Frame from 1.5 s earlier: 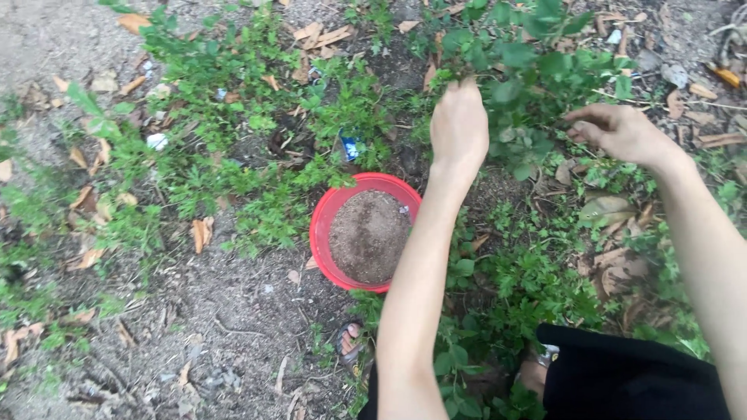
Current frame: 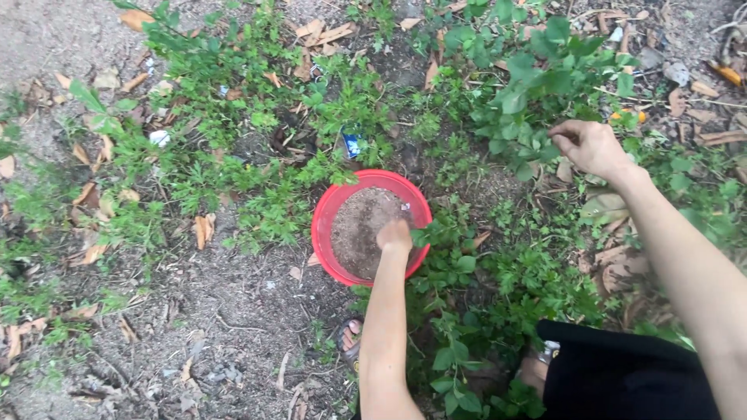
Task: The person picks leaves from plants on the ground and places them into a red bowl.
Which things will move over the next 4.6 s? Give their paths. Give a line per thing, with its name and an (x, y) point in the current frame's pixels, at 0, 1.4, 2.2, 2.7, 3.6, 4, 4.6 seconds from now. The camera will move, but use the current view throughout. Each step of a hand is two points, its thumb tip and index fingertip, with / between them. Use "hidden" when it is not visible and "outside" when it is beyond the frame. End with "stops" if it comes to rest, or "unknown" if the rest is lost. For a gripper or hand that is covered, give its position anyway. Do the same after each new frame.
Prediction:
broad-leaved green plant stem: (551, 70) (535, 34) (553, 78) (559, 79) (571, 64) (557, 72) (548, 73)
left hand: (401, 231)/(401, 228) (538, 94)/(544, 60) (488, 125)/(484, 105) (461, 143)/(461, 130) (464, 163)/(466, 158) (410, 216)/(410, 217) (406, 210)/(407, 211)
right hand: (557, 139)/(552, 131) (608, 94)/(596, 94) (566, 96)/(549, 93) (635, 86)/(615, 82) (557, 123)/(532, 104) (594, 116)/(578, 103) (583, 121)/(572, 108)

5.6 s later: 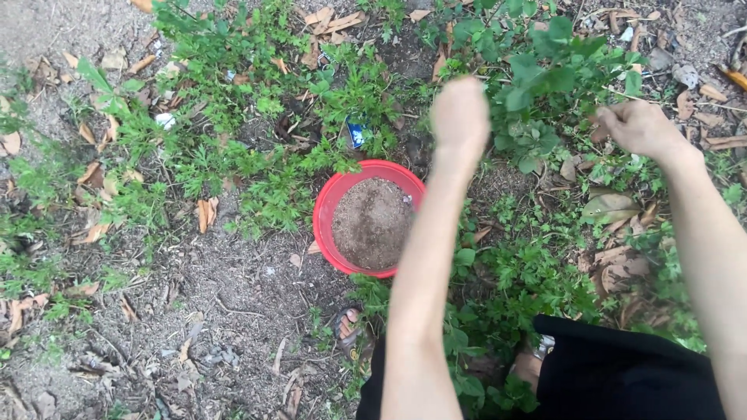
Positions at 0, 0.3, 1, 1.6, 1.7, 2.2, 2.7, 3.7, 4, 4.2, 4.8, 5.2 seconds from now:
broad-leaved green plant stem: (549, 64) (607, 53) (624, 67) (541, 51) (574, 63) (581, 60) stops
left hand: (471, 92)/(475, 98) (594, 102)/(595, 99) (592, 89)/(594, 83) (510, 85)/(512, 81) (555, 114)/(561, 116) (480, 159)/(485, 159) (424, 224)/(419, 227) (465, 102)/(467, 104) (541, 117)/(543, 126) (610, 120)/(608, 123) (536, 126)/(537, 135) (542, 118)/(546, 124)
right hand: (598, 113)/(589, 118) (608, 131)/(610, 134) (606, 131)/(599, 121) (588, 129)/(583, 116) (588, 128)/(587, 118) (594, 126)/(587, 113) (577, 136)/(572, 120) (588, 134)/(584, 118) (588, 134)/(584, 120) (602, 145)/(606, 122) (588, 135)/(584, 122) (588, 135)/(587, 120)

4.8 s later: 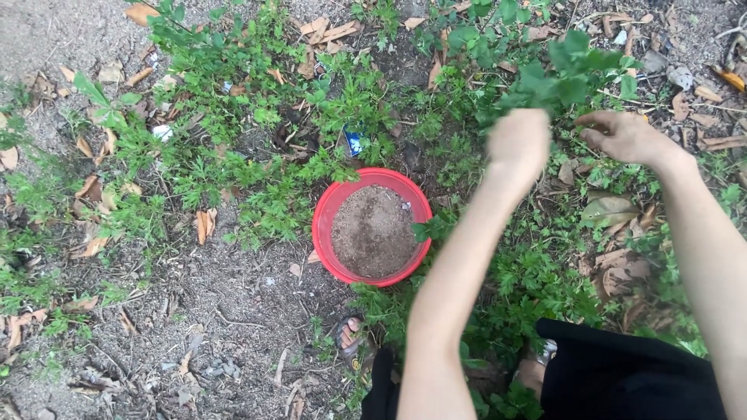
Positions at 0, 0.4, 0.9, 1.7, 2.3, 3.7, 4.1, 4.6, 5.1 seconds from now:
left hand: (530, 127)/(532, 136) (537, 120)/(541, 125) (563, 127)/(570, 137) (516, 126)/(524, 130) (584, 95)/(594, 69) (460, 156)/(463, 157) (534, 113)/(539, 115) (566, 132)/(574, 135) (458, 127)/(458, 130)

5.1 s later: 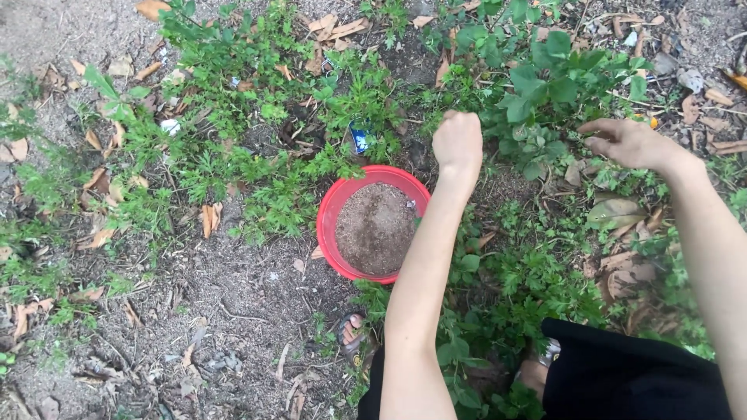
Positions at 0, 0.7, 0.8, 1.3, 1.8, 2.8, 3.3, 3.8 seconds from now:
left hand: (465, 124)/(466, 127) (473, 130)/(476, 133) (461, 133)/(461, 137) (578, 126)/(587, 124) (527, 135)/(531, 140) (415, 171)/(416, 173) (423, 221)/(421, 224) (530, 133)/(540, 133)
right hand: (584, 145)/(579, 128) (584, 146)/(577, 128) (582, 146)/(576, 129) (575, 144)/(577, 128) (575, 146)/(571, 129) (568, 142)/(561, 127) stops

